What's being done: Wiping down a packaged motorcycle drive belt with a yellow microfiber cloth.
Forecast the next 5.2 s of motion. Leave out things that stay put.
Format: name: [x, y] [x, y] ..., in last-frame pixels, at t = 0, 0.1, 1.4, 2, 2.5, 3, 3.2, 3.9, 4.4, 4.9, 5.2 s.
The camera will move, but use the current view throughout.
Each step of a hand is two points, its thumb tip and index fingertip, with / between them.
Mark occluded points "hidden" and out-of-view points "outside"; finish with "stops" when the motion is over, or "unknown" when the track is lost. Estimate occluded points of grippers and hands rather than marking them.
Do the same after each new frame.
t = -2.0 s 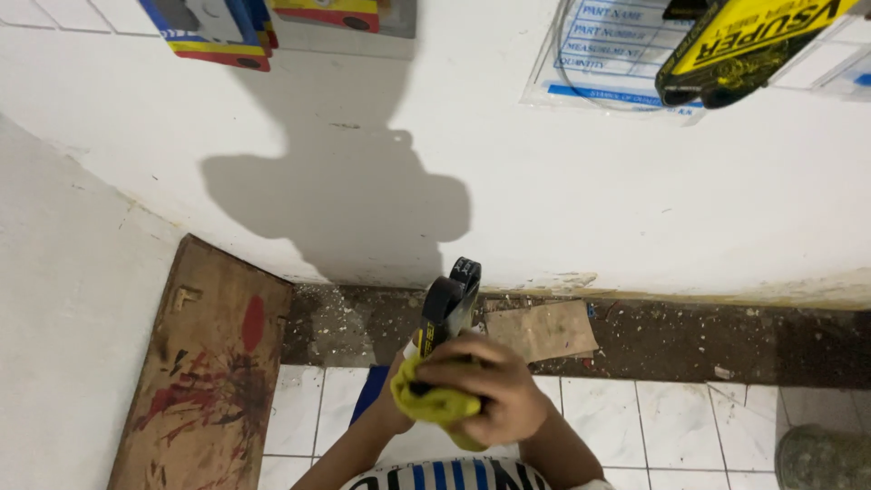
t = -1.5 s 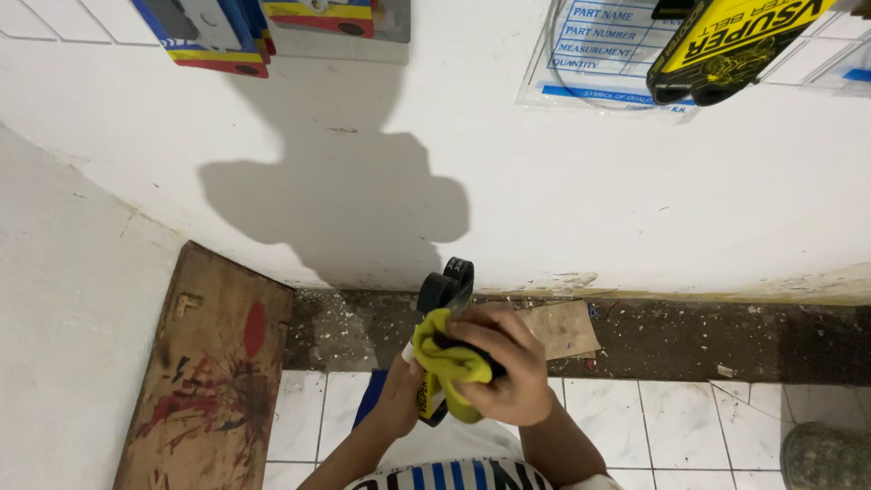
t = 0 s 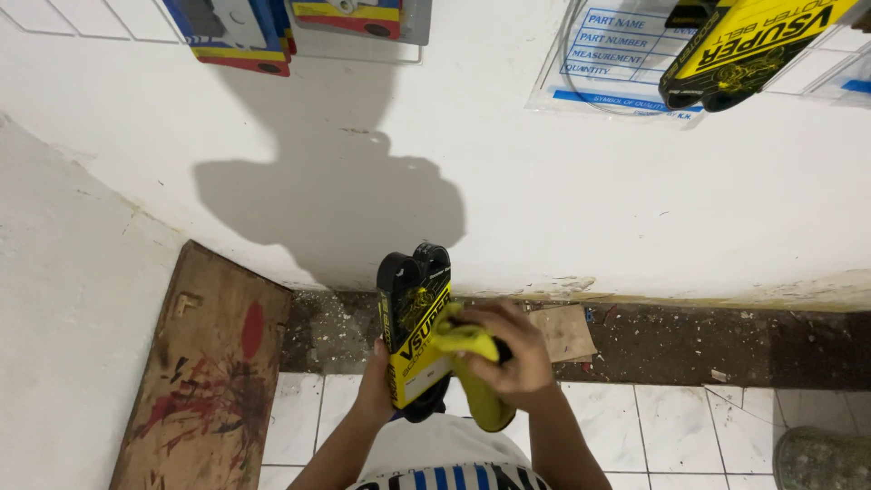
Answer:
black drive belt in yellow VSUPER sleeve: [416, 335] [422, 337] [394, 349] [435, 366] [436, 365] [432, 348] [433, 349] [433, 350] [432, 341] [427, 346] [439, 357]
yellow microfiber cloth: [475, 362] [472, 358] [528, 320] [481, 327] [487, 339] [473, 376] [470, 384] [484, 329] [471, 380] [472, 375] [497, 335]
left hand: [381, 347]/[418, 340] [385, 347]/[423, 342] [368, 342]/[405, 315] [418, 355]/[419, 338] [419, 357]/[415, 338] [417, 340]/[421, 331] [419, 339]/[421, 331] [419, 338]/[425, 329] [415, 331]/[423, 322] [414, 340]/[410, 310] [430, 353]/[419, 312]
right hand: [461, 351]/[461, 311] [461, 350]/[462, 309] [549, 271]/[514, 262] [476, 340]/[478, 304] [479, 361]/[485, 326] [465, 386]/[462, 362] [467, 399]/[462, 373] [475, 340]/[475, 304] [458, 392]/[461, 364] [461, 387]/[472, 359] [494, 330]/[503, 317]

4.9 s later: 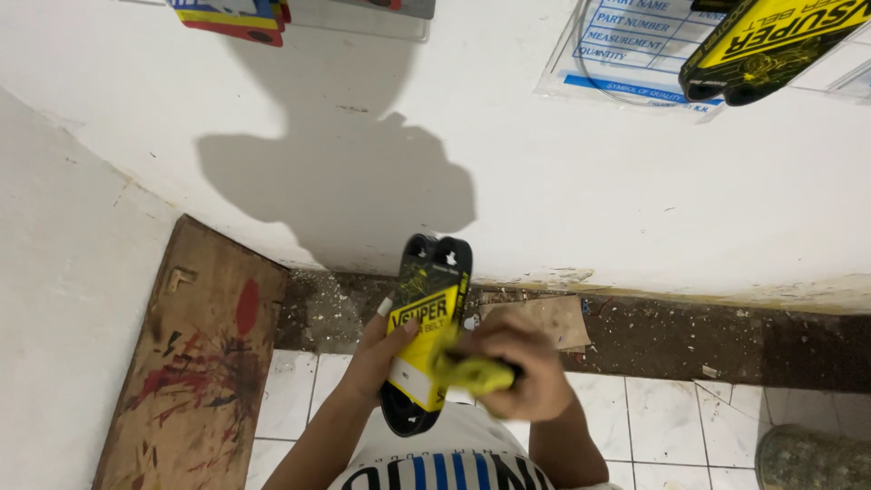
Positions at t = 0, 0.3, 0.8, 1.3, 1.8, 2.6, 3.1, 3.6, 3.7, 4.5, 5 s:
black drive belt in yellow VSUPER sleeve: [425, 335] [436, 347] [438, 345] [441, 351] [438, 343] [416, 325] [411, 318] [407, 316] [392, 303] [388, 297] [396, 292]
yellow microfiber cloth: [471, 369] [499, 330] [508, 346] [517, 347] [508, 341] [485, 363] [481, 358] [478, 359] [472, 373] stops
left hand: [411, 329]/[408, 298] [427, 343]/[418, 300] [429, 348]/[419, 294] [434, 353]/[424, 295] [429, 346]/[417, 292] [408, 329]/[392, 281] [404, 320]/[383, 276] [401, 317]/[379, 278] [391, 307]/[371, 273] [343, 302]/[378, 287] [342, 298]/[396, 272]
right hand: [460, 381]/[472, 353] [496, 324]/[507, 312] [505, 320]/[514, 314] [512, 318]/[521, 315] [503, 316]/[512, 310] [471, 331]/[479, 324] [464, 331]/[471, 321] [462, 334]/[470, 327] [455, 351]/[460, 330] [455, 349]/[460, 332] [449, 368]/[469, 354]

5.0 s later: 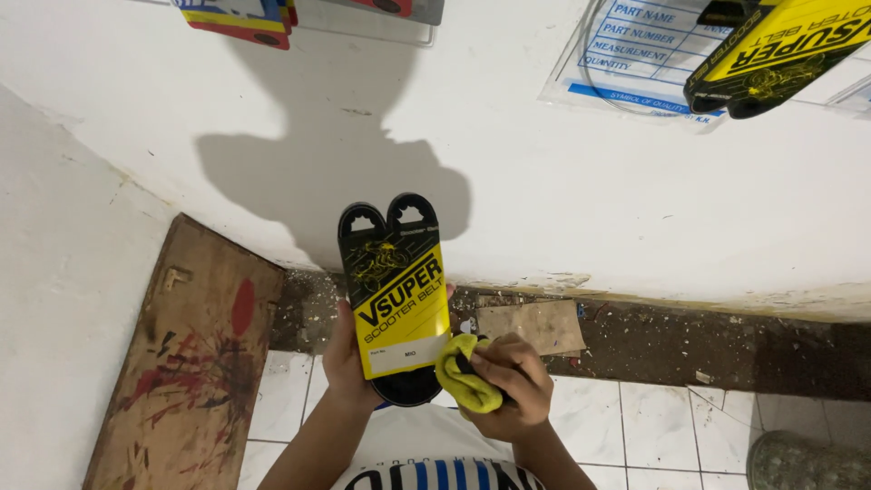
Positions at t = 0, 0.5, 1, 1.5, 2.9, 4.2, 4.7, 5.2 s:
black drive belt in yellow VSUPER sleeve: [397, 299] [436, 331] [444, 340] [448, 344] [437, 352] [431, 325] [417, 306] [407, 295]
yellow microfiber cloth: [468, 376] [486, 340] [497, 339] [506, 327] [479, 329] [454, 336] [434, 347] [421, 357]
left hand: [344, 305]/[398, 279] [399, 352]/[413, 308] [410, 354]/[427, 312] [425, 365]/[432, 314] [427, 367]/[427, 315] [406, 335]/[412, 293] [388, 318]/[391, 274] [384, 312]/[391, 266]
right hand: [450, 376]/[470, 362] [474, 346]/[494, 324] [487, 341]/[506, 324] [509, 317]/[523, 308] [477, 312]/[489, 307] [453, 314]/[462, 312] [436, 331]/[445, 327] [418, 340]/[432, 341]

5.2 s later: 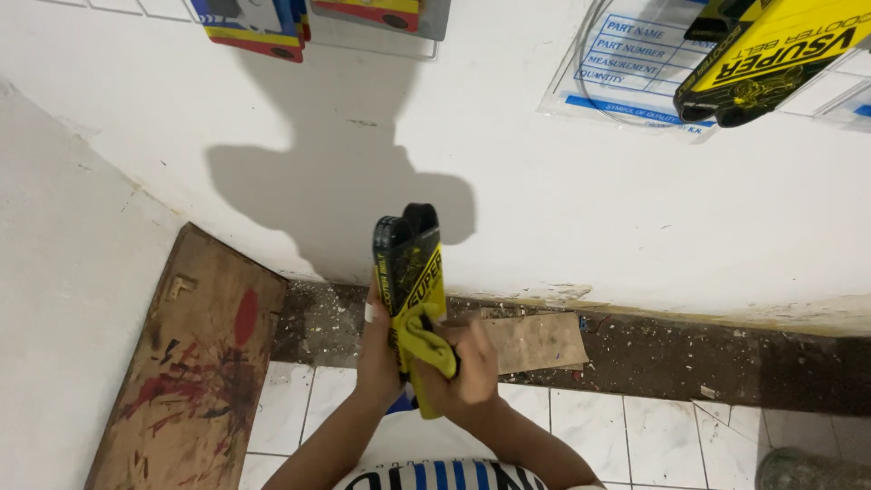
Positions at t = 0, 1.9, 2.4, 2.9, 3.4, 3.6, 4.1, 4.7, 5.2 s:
black drive belt in yellow VSUPER sleeve: [410, 293] [395, 297] [382, 299] [384, 294] [399, 265] [412, 269] [387, 253] [386, 262] [375, 250]
yellow microfiber cloth: [423, 353] [416, 315] [384, 297] [396, 290] [391, 311] [425, 289] [410, 318] [418, 307] [386, 335]
left hand: [388, 309]/[394, 264] [394, 323]/[388, 289] [370, 321]/[365, 285] [339, 293]/[386, 290] [358, 276]/[395, 274] [376, 279]/[398, 273] [355, 271]/[390, 262] [355, 281]/[391, 268] [337, 275]/[392, 252]
right hand: [420, 335]/[434, 336] [428, 338]/[416, 308] [377, 312]/[394, 272] [393, 311]/[393, 266] [400, 317]/[396, 303] [414, 303]/[416, 279] [388, 316]/[400, 294] [410, 328]/[410, 291] [389, 339]/[387, 318]

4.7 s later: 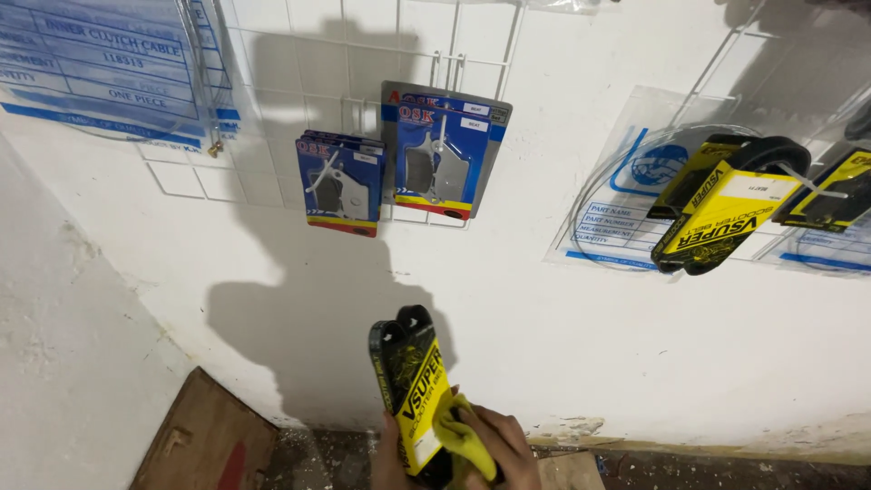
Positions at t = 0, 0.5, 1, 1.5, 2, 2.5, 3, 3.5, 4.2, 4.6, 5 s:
black drive belt in yellow VSUPER sleeve: [416, 395] [412, 384] [401, 383] [398, 384] [396, 387] [402, 391] [400, 391] [403, 391] [414, 389] [426, 398] [421, 410]
yellow microfiber cloth: [463, 441] [433, 473] [437, 479] [435, 474] [443, 464] [463, 441] [463, 440] [468, 436] [430, 484] [436, 489] outside
left hand: [387, 416]/[420, 400] [377, 410]/[427, 384] [368, 418]/[410, 402] [370, 427]/[407, 409] [364, 423]/[399, 401] [371, 424]/[411, 404] [363, 421]/[405, 399] [367, 421]/[408, 400] [372, 425]/[413, 411] [388, 432]/[432, 421] [384, 437]/[429, 424]
right hand: [457, 464]/[454, 424] [436, 477]/[432, 453] [430, 481]/[430, 465] outside/[434, 447] [442, 474]/[439, 435] [459, 452]/[458, 410] [461, 454]/[460, 409] [466, 454]/[461, 408] outside/[427, 466] outside/[434, 468] outside/[434, 469]

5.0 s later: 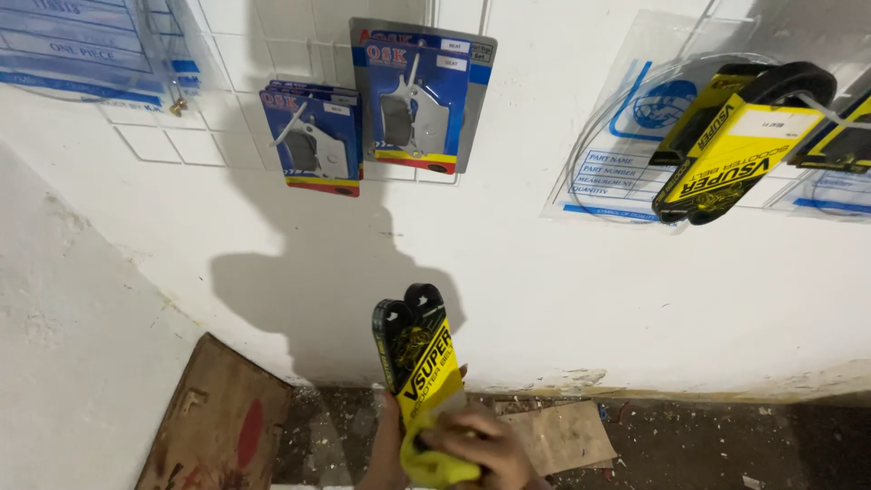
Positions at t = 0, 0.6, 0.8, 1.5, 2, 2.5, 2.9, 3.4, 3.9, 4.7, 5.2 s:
black drive belt in yellow VSUPER sleeve: [422, 370] [411, 381] [400, 379] [403, 384] [406, 381] [400, 368] [416, 377] [417, 375] [426, 388] [439, 391] [429, 393]
yellow microfiber cloth: [434, 453] [466, 432] [460, 447] [458, 414] [457, 416] [447, 442] [461, 410] [446, 458] [444, 451] [444, 448] [461, 415]
left hand: [386, 397]/[431, 383] [374, 410]/[418, 399] [363, 412]/[404, 396] [364, 415]/[405, 404] [368, 406]/[403, 391] [368, 406]/[403, 390] [377, 411]/[412, 398] [378, 411]/[420, 399] [383, 423]/[420, 411] [394, 431]/[432, 422] [389, 432]/[427, 420]
right hand: [439, 462]/[431, 431] [457, 429]/[450, 394] [454, 447]/[439, 420] [451, 427]/[448, 384] [448, 421]/[442, 380] [441, 456]/[429, 415] [450, 418]/[445, 383] [442, 466]/[434, 429] [440, 460]/[435, 439] [443, 460]/[437, 431] [458, 439]/[451, 408]

